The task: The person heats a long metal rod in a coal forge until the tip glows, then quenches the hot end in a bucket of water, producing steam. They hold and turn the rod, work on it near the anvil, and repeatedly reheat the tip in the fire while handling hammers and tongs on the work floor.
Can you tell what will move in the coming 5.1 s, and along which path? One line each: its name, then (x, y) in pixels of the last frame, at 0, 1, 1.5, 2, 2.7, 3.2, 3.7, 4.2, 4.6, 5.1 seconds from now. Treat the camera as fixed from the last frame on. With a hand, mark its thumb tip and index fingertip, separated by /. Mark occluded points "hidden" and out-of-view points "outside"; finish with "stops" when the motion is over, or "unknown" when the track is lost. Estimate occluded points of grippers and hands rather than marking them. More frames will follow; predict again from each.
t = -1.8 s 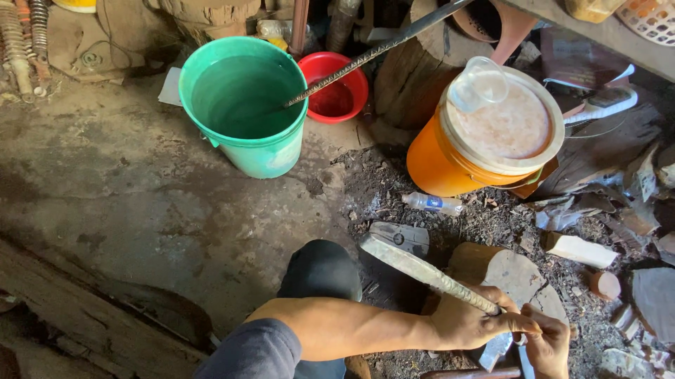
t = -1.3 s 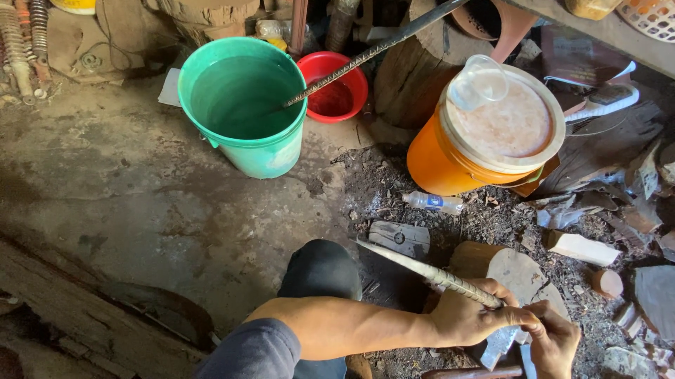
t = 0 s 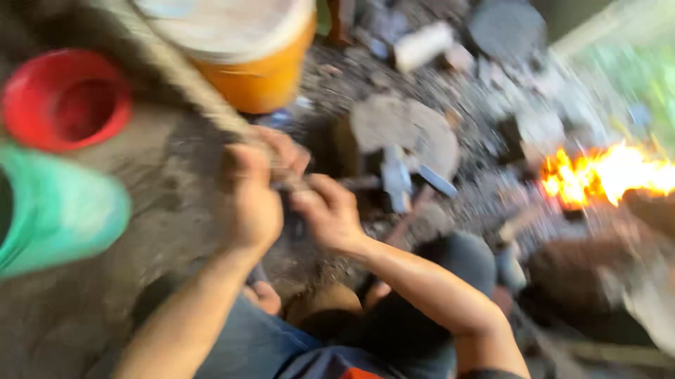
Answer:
ribbed steel rod with flattened ends: (227, 118) (287, 202) (284, 208) (289, 203) (280, 204) (283, 206) (279, 206) (278, 208) (275, 209) (268, 217)
small hammer with reddish wooden handle: (419, 202) (438, 200) (480, 195) (433, 207) (439, 206) (496, 221) (418, 223) (442, 207) (413, 218) (415, 216)
left hand: (244, 149)/(277, 142) (269, 205)/(260, 198) (265, 212)/(256, 206) (268, 203)/(263, 199) (259, 207)/(256, 203) (264, 208)/(260, 206) (257, 209)/(253, 207) (255, 211)/(251, 207) (255, 211)/(250, 207) (242, 211)/(232, 229)
right hand: (301, 200)/(304, 198) (422, 208)/(421, 213) (478, 214)/(463, 215) (430, 214)/(418, 223) (436, 218)/(429, 223) (505, 220)/(487, 217) (419, 224)/(408, 235) (435, 210)/(423, 219) (417, 217)/(404, 226) (420, 214)/(405, 223)

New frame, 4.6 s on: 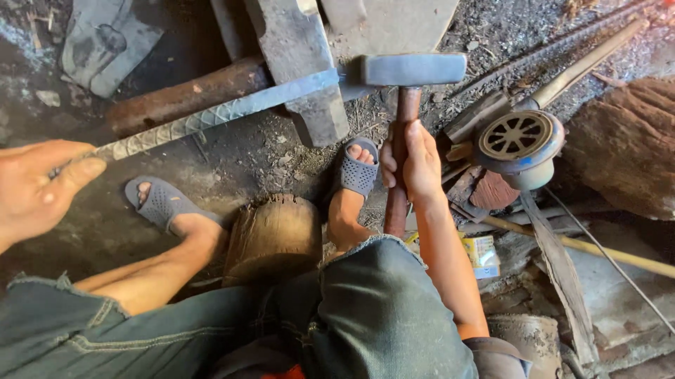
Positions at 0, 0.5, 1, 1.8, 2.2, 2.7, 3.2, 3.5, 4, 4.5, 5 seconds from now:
ribbed steel rod with flattened ends: (153, 137) (159, 140) (155, 144) (157, 153) (159, 153) (161, 140) (168, 118) (154, 107) (557, 11) (521, 80) (500, 78)
small hammer with reddish wooden handle: (405, 135) (409, 129) (413, 121) (415, 102) (414, 96) (419, 90) stops
left hand: (102, 160)/(95, 150) (92, 154)/(101, 179) (87, 155)/(103, 188) (106, 165)/(97, 210) (112, 166)/(82, 223) (96, 162)/(72, 213) (100, 146)/(89, 159) (94, 139)/(76, 140) (537, 70)/(520, 48) (517, 88)/(500, 89) (495, 84)/(480, 94)
right hand: (418, 123)/(393, 138) (423, 120)/(395, 132) (425, 113)/(397, 124) (434, 75)/(400, 88) (431, 92)/(419, 96) (479, 339)/(456, 321) (491, 373)/(458, 343) (480, 304)/(459, 301) (408, 154)/(425, 108) (434, 140)/(452, 115) (428, 128)/(449, 112)

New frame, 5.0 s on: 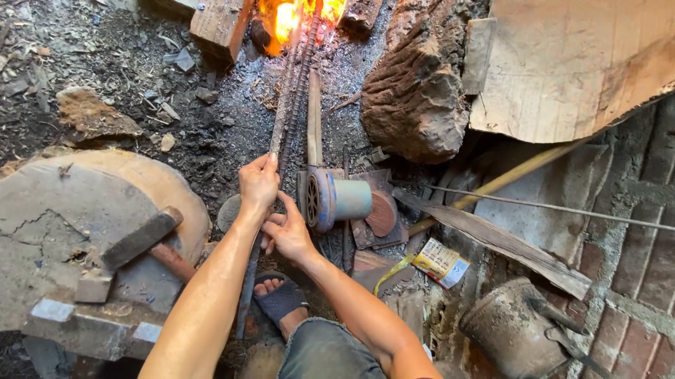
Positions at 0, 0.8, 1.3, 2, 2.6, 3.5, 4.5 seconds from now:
ribbed steel rod with flattened ends: (274, 147) (285, 154) (287, 160) (297, 162) (282, 152) (287, 128) (279, 119)
thin metal fire poker: (570, 211) (570, 211) (570, 211) (570, 211) (570, 211) (570, 211) (601, 226)
left hand: (274, 155)/(279, 163) (282, 160)/(291, 170) (284, 163)/(292, 175) (292, 166)/(299, 169) (279, 156)/(287, 159) (282, 134)/(282, 133) (203, 299)/(175, 264)
right hand: (262, 224)/(275, 192) (273, 228)/(285, 196) (277, 232)/(288, 199) (281, 236)/(293, 203) (273, 224)/(285, 192) (279, 229)/(287, 206) (609, 225)/(611, 212)

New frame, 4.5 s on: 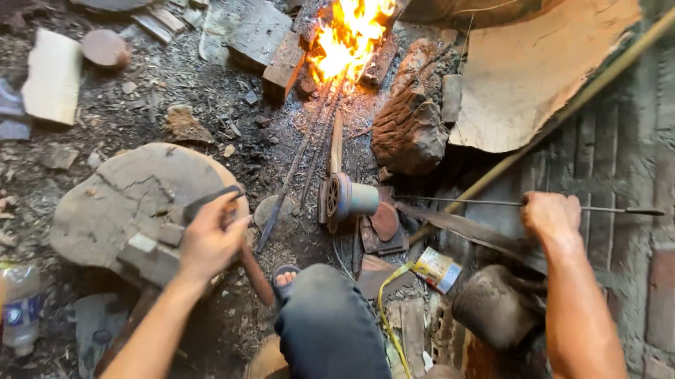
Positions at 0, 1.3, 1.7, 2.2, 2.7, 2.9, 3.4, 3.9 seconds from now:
thin metal fire poker: (517, 204) (379, 77) (373, 86) (399, 98) (401, 96) (402, 97) (392, 102) (383, 99)
left hand: (246, 219)/(233, 193) (75, 350)/(59, 345) (89, 340)/(72, 333) (91, 334)/(75, 328) stops
right hand: (525, 207)/(526, 200) (379, 71)/(379, 85) (379, 83)/(375, 89) (408, 103)/(405, 100) (411, 101)/(406, 99) (413, 104)/(407, 101) (402, 108)/(395, 105) (394, 106)/(390, 108)

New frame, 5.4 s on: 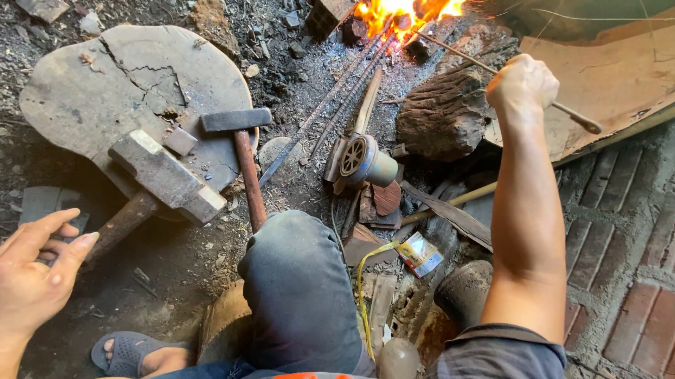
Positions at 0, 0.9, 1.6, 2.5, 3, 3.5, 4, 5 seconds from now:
thin metal fire poker: (499, 75) (483, 69) (480, 64) (499, 83) (500, 91) (501, 74) (502, 65) (497, 92)
right hand: (511, 79)/(504, 85) (498, 69)/(485, 78) (485, 61)/(476, 66) (504, 77)/(491, 82) (502, 94)/(495, 96) (506, 74)/(504, 86) (508, 56)/(497, 68) (494, 82)/(482, 86)

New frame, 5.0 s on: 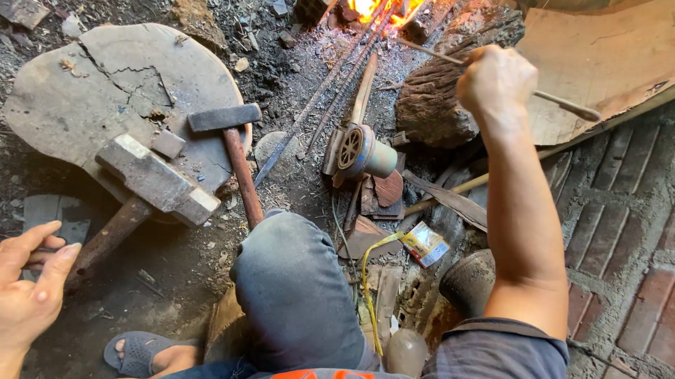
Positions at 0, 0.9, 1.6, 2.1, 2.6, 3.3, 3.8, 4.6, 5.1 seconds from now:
thin metal fire poker: (487, 74) (495, 52) (510, 57) (516, 45) (499, 48) (487, 49) (488, 49) (487, 53) (503, 60)
right hand: (483, 63)/(471, 68) (502, 55)/(495, 59) (516, 53)/(505, 56) (521, 34)/(516, 53) (505, 37)/(495, 49) (493, 41)/(490, 61) (498, 35)/(492, 57) (491, 46)/(491, 63) (506, 56)/(505, 73)

